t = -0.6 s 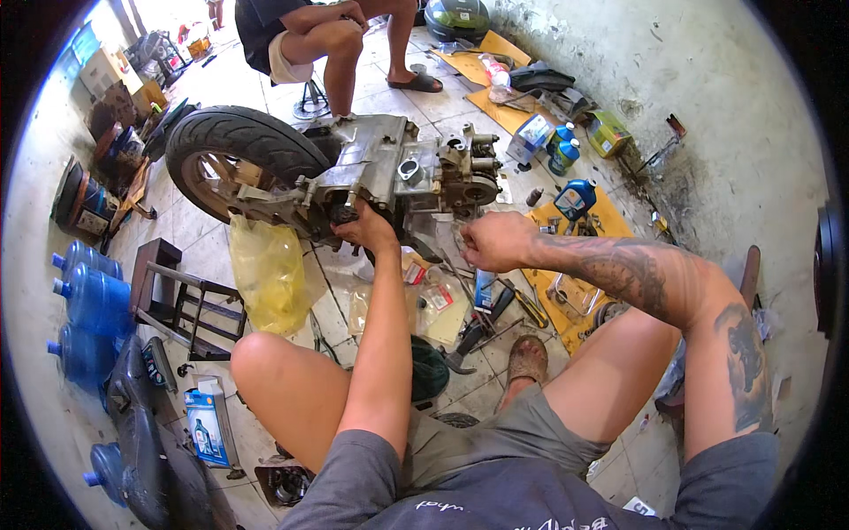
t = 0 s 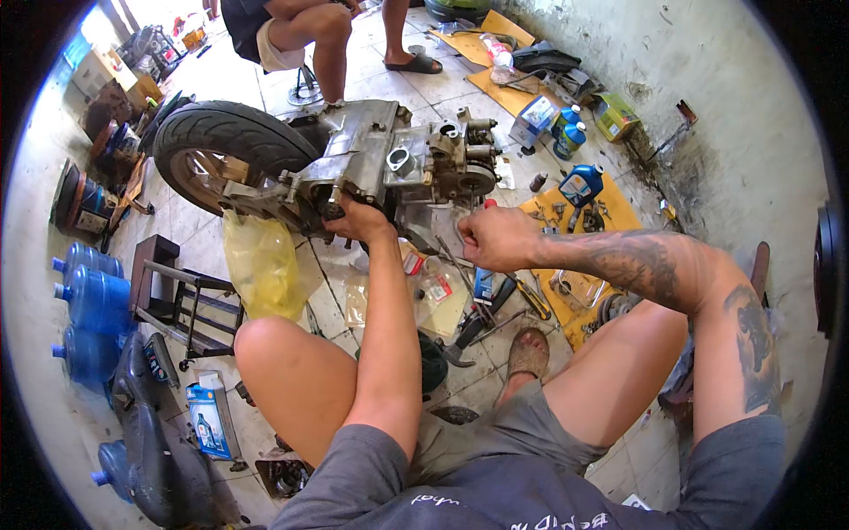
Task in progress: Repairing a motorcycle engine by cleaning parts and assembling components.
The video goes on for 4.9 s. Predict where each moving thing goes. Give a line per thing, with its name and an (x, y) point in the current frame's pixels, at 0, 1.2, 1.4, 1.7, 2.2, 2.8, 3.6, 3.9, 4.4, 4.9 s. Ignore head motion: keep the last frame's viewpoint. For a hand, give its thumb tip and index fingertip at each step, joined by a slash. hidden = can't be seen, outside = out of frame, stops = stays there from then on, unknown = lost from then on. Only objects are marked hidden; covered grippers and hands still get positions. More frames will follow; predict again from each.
thin metal wrench: (463, 225) (466, 206) (468, 204) (470, 204) (469, 206) (471, 195) (448, 203) (463, 196) (457, 211) (464, 212)
left hand: (334, 191)/(323, 215) (455, 194)/(469, 183) (459, 195)/(473, 183) (464, 195)/(472, 182) (465, 198)/(472, 180) (459, 184)/(478, 175) (447, 194)/(462, 184) (448, 196)/(479, 188) (347, 210)/(344, 220) (349, 192)/(335, 206)
right hand: (475, 249)/(477, 245) (479, 226)/(473, 197) (480, 229)/(476, 201) (482, 228)/(479, 206) (485, 231)/(480, 205) (485, 223)/(479, 202) (465, 220)/(464, 203) (472, 226)/(471, 209) (474, 229)/(473, 217) (475, 231)/(478, 223)

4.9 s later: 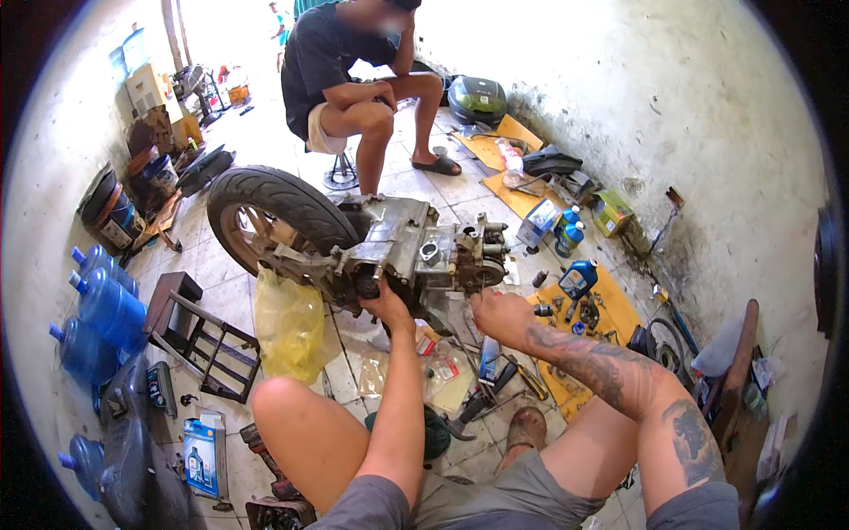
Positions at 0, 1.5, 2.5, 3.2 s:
thin metal wrench: (475, 297) (478, 291) (466, 384) (459, 376)
left hand: (377, 273)/(361, 285) (362, 269)/(356, 284) (371, 271)/(363, 287) (378, 335)/(384, 332)
right hand: (484, 312)/(486, 306) (473, 317)/(483, 319) (468, 411)/(466, 407) (441, 257)/(440, 248)

